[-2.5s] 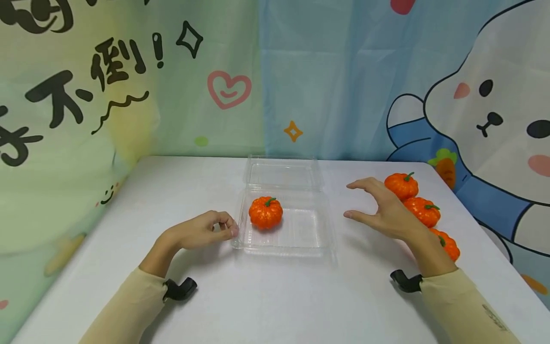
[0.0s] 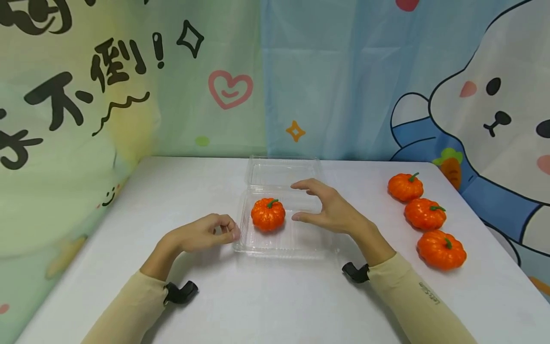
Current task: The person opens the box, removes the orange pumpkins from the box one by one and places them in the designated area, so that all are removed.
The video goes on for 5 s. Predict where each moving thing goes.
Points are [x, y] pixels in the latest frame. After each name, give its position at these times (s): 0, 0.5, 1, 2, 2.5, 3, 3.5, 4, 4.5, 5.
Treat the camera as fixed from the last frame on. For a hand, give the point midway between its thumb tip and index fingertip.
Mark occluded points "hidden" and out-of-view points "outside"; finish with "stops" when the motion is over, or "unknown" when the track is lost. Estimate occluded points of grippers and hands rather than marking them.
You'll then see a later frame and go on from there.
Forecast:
small orange pumpkin: [268, 214] [268, 214] [268, 214] [263, 224] [263, 227] [263, 225] [268, 222] [272, 218] [277, 215] [289, 209]
right hand: [299, 202] [292, 205] [286, 209] [277, 222] [275, 224] [274, 223] [278, 220] [284, 216] [290, 213] [300, 207]

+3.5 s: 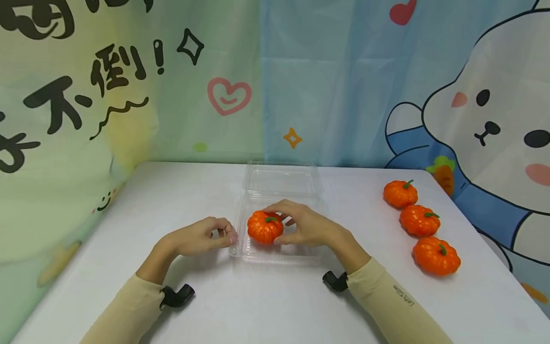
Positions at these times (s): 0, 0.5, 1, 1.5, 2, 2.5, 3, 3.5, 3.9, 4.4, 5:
small orange pumpkin: [266, 227] [270, 223] [275, 220] [287, 214] [293, 210] [309, 208] [315, 208] [324, 208] [330, 208] [342, 208] [353, 208]
right hand: [276, 225] [282, 221] [288, 218] [298, 212] [304, 210] [317, 209] [324, 209] [332, 210] [337, 213] [347, 210] [356, 209]

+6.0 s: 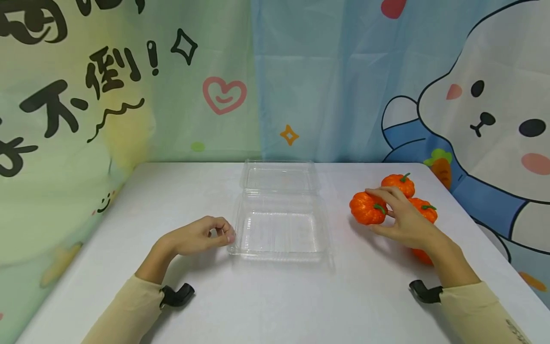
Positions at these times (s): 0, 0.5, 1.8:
small orange pumpkin: [369, 208] [373, 212] [380, 215]

